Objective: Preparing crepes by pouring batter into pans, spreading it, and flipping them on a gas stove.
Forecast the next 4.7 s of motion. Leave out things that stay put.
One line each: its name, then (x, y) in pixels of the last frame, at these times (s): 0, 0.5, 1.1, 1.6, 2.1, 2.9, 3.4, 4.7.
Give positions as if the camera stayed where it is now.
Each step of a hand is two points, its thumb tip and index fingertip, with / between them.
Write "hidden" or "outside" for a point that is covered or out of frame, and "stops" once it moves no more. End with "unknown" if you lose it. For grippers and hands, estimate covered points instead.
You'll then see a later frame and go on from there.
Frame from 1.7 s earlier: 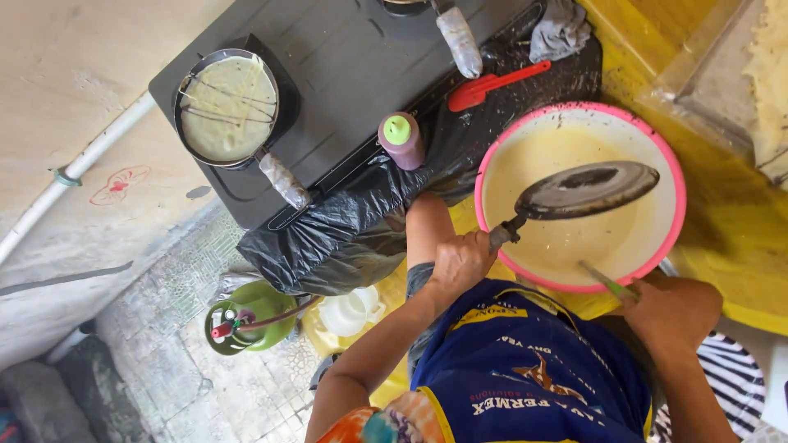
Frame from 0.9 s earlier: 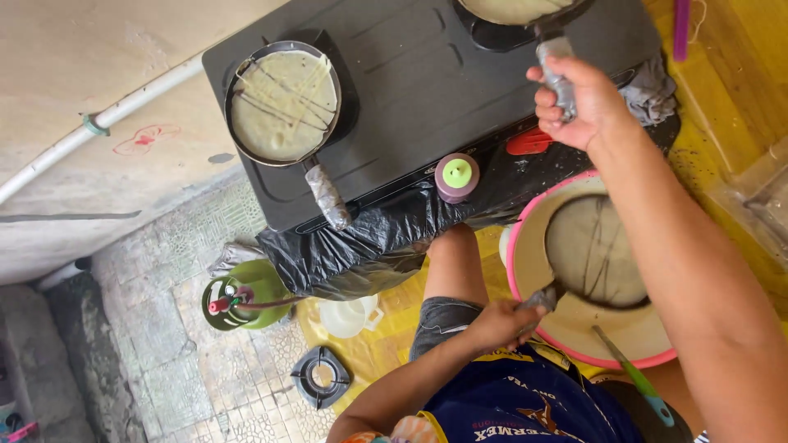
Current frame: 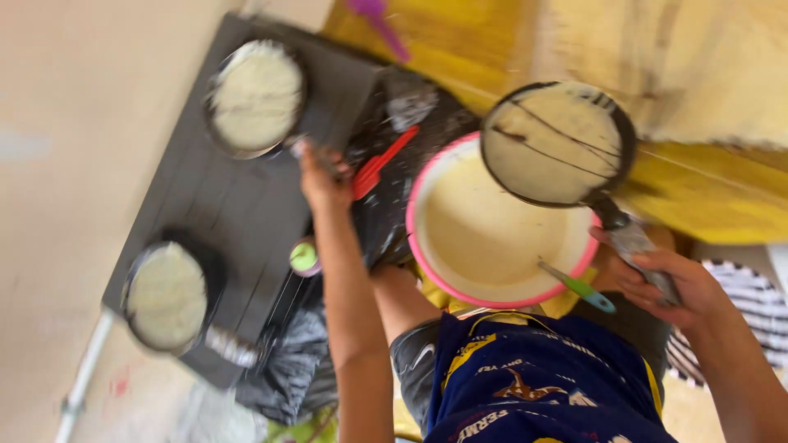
black crepe pan with wrapped handle: (557, 144) (664, 44) (620, 57) (356, 148) (307, 137) outside outside (270, 194)
thin crepe with chocolate stripes: (554, 144) (693, 110) (693, 110) (693, 110) (693, 110) outside outside (612, 68)
left hand: (300, 146)/(324, 151) (392, 258)/(440, 265) (472, 272)/(486, 278) (502, 285)/(465, 239) (422, 271)/(408, 268) (614, 22)/(603, 1) (618, 17)/outside (423, 325)/(401, 318)
right hand: (638, 261)/(602, 241) (732, 156)/(751, 108) (770, 110)/(750, 47) (496, 230)/(473, 277) (563, 87)/(562, 90) outside outside unknown

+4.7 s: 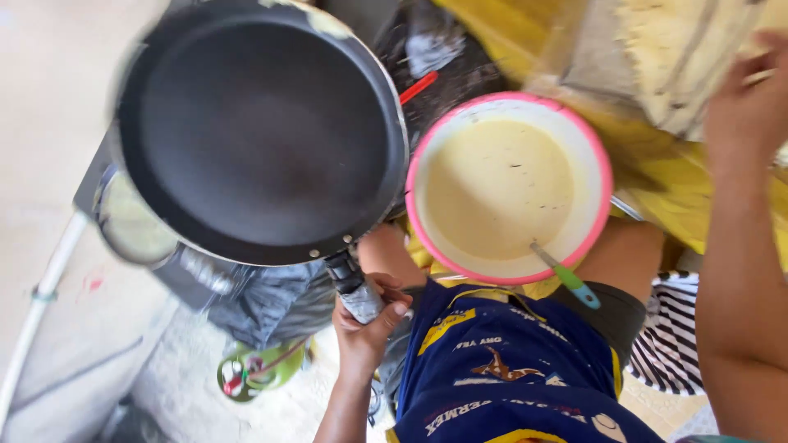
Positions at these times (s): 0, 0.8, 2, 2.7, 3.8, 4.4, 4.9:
black crepe pan with wrapped handle: (261, 133) (365, 218) (155, 227) (272, 162) (776, 373) (341, 221) (412, 201)
metal ladle with green handle: (564, 274) (564, 274) (564, 274) (564, 274) (564, 274) (555, 265) (547, 258)
chocolate squeeze bottle with green cap: hidden (440, 233) (328, 187) hidden (313, 195) stops
red plastic spatula: (416, 89) (416, 89) (416, 89) (418, 108) (702, 403) (447, 145) (364, 148)
left hand: (405, 305)/(384, 294) (370, 314)/(368, 332) (272, 339)/(280, 340) (319, 306)/(325, 311) (628, 379)/(599, 377) (372, 357)/(369, 361) (403, 321)/(400, 322)

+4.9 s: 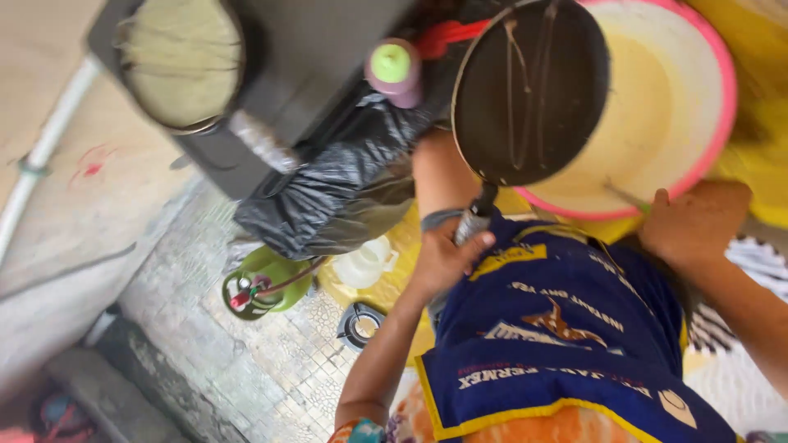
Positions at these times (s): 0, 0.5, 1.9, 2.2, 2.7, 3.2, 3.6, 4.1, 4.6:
black crepe pan with wrapped handle: (531, 91) (570, 88) (598, 24) (661, 98) (699, 121) (683, 114) (648, 97) (653, 112) (624, 96)
metal ladle with green handle: (628, 198) (694, 157) (698, 103) (686, 105) (756, 108) (780, 118) (647, 180) (632, 201) (646, 218)
left hand: (490, 235)/(478, 238) (496, 190)/(479, 202) (550, 177)/(544, 185) (564, 170)/(550, 193) (571, 220)/(546, 226) (559, 213)/(537, 221) (512, 185)/(484, 188) (524, 175)/(502, 190) (505, 177)/(505, 182)
right hand: (654, 207)/(658, 200) (776, 219)/(776, 192) outside (772, 222)/outside outside outside (690, 226)/(673, 213) (650, 223)/(642, 214) (534, 224)/(537, 198)

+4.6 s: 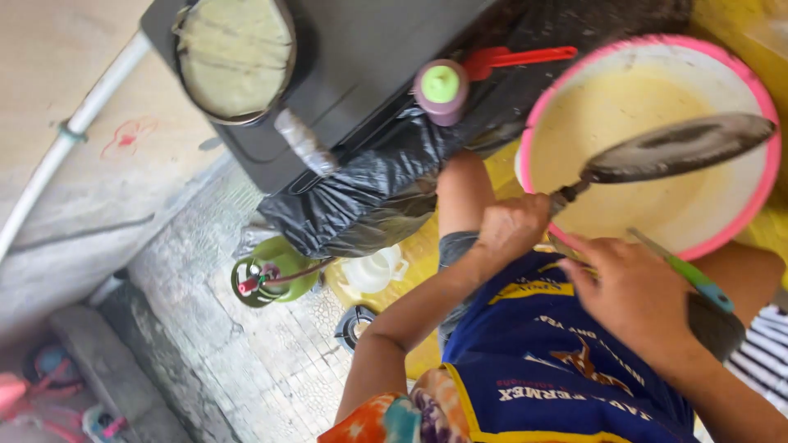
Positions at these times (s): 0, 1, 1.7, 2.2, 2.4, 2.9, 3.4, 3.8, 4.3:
black crepe pan with wrapped handle: (677, 148) (318, 62) (245, 59) stops
black crepe pan with wrapped handle: (234, 54) (277, 23) outside outside outside (360, 60) (237, 155) (531, 132) (687, 205)
chocolate squeeze bottle with green cap: (441, 91) (441, 91) (441, 91) (441, 91) (441, 91) (441, 84) (441, 78) (675, 195) (755, 312)
thin crepe with chocolate stripes: (234, 54) (282, 20) outside outside outside outside outside outside hidden
left hand: (538, 209)/(537, 213) (363, 150)/(378, 166) (259, 208)/(294, 178) (414, 216)/(451, 228) (479, 214)/(501, 213) (520, 259)/(505, 225) (371, 277)/(368, 275) (496, 267)/(480, 272) (589, 290)/(564, 293)
right hand: (565, 263)/(571, 236) (456, 171)/(405, 151) outside outside outside (525, 227)/(492, 238) (414, 106)/(462, 60) (612, 214)/(684, 139) (699, 307)/(757, 276)

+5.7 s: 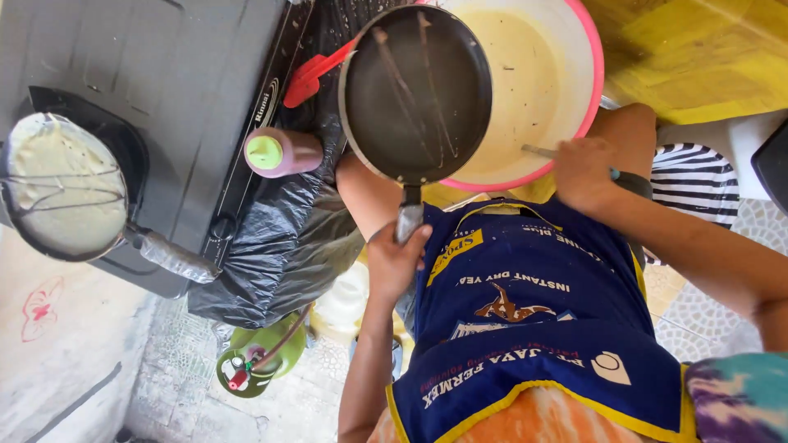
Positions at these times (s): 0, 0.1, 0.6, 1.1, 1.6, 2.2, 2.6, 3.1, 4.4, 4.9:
black crepe pan with wrapped handle: (415, 95) (434, 99) (445, 84) (463, 65) (439, 68) (510, 66) (532, 92) (563, 73) (506, 45) (500, 53)
metal ladle with green handle: (548, 153) (555, 154) (583, 108) (546, 84) (551, 22) (560, 71) (572, 82) (633, 47) (612, 65) (554, 146)
left hand: (426, 227)/(417, 247) (435, 216)/(421, 240) (415, 189)/(390, 205) (431, 153)/(421, 184) (428, 185)/(440, 198) (469, 150)/(470, 178) (499, 181)/(475, 202) (516, 208)/(507, 214) (470, 179)/(457, 192) (430, 170)/(400, 183)
right hand: (546, 164)/(546, 164) (584, 162)/(583, 164) (667, 133)/(655, 106) (665, 122)/(630, 96) (681, 74)/(645, 50) (665, 133)/(645, 92) (651, 153)/(645, 100) (739, 110)/(709, 80) (667, 149)/(692, 114) (599, 183)/(575, 158)

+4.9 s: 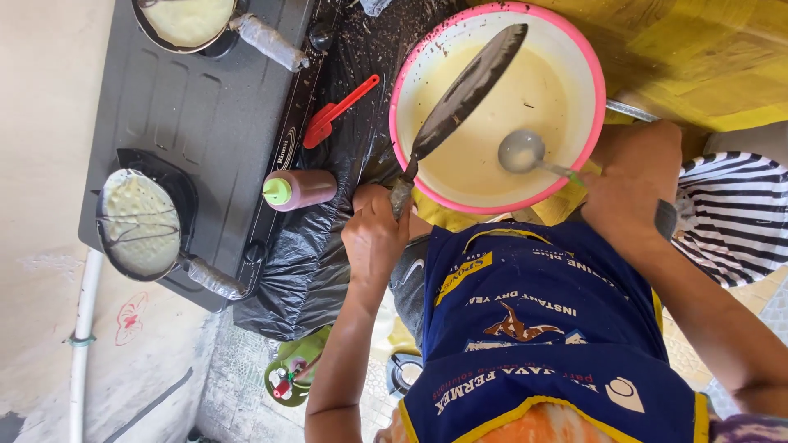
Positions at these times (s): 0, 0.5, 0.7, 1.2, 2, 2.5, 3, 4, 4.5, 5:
black crepe pan with wrapped handle: (185, 17) (185, 17) (185, 17) (185, 17) outside outside outside (147, 170) outside outside
black crepe pan with wrapped handle: (469, 92) (485, 91) (480, 92) (436, 110) outside outside stops
metal ladle with green handle: (550, 166) (550, 177) (549, 178) (565, 184) stops
thin crepe with chocolate stripes: (187, 17) (187, 17) (187, 17) (187, 17) outside outside outside outside outside outside
left hand: (412, 199)/(387, 212) (417, 196)/(394, 213) (421, 189)/(399, 207) (441, 198)/(429, 215) (244, 39)/(271, 56) (322, 127)/(390, 129) (408, 178)/(440, 184) (334, 264)/(321, 264) outside outside
right hand: (600, 201)/(577, 176) (572, 191)/(572, 195) (565, 198)/(565, 177) (295, 50)/(307, 17) (585, 16)/(541, 17) (688, 102)/(681, 73) (751, 30)/outside outside outside outside

